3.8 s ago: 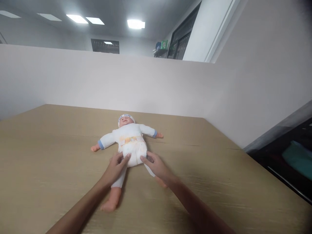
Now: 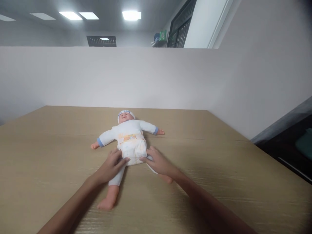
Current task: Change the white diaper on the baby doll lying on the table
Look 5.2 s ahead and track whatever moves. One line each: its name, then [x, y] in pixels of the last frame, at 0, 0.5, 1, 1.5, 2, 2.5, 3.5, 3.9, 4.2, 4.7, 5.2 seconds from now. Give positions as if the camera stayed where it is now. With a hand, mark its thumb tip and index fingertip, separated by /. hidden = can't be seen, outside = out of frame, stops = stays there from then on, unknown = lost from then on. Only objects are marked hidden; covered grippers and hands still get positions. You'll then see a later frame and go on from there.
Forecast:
left hand: [129, 158]/[129, 158] [127, 153]/[129, 159] [128, 152]/[131, 155] [130, 165]/[130, 158] [129, 163]/[128, 161] [128, 163]/[130, 158] [128, 155]/[131, 152] [125, 151]/[129, 151] [124, 153]/[130, 153] [128, 163]/[128, 159] [128, 163]/[129, 159]
right hand: [140, 157]/[143, 160] [140, 154]/[138, 154] [141, 153]/[137, 153] [139, 164]/[139, 159] [140, 160]/[140, 158] [139, 162]/[138, 158] [140, 153]/[138, 156] [139, 163]/[139, 156] [140, 163]/[140, 158] [142, 165]/[141, 160] [140, 162]/[142, 161]

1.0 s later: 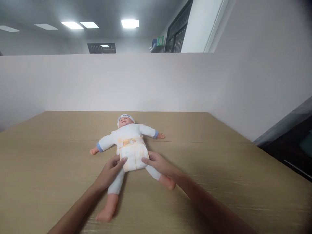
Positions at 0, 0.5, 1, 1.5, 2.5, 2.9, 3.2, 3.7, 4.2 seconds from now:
left hand: [127, 158]/[131, 161] [130, 171]/[130, 163] [128, 169]/[128, 167] [128, 168]/[130, 164] [128, 161]/[131, 157] [124, 157]/[129, 157] [124, 158]/[130, 158] [128, 169]/[128, 165] [127, 169]/[128, 164]
right hand: [141, 159]/[136, 158] [139, 170]/[140, 164] [140, 165]/[140, 164] [139, 168]/[139, 163] [140, 159]/[138, 161] [139, 168]/[140, 162] [140, 169]/[140, 163] [142, 171]/[142, 165] [140, 168]/[142, 166]

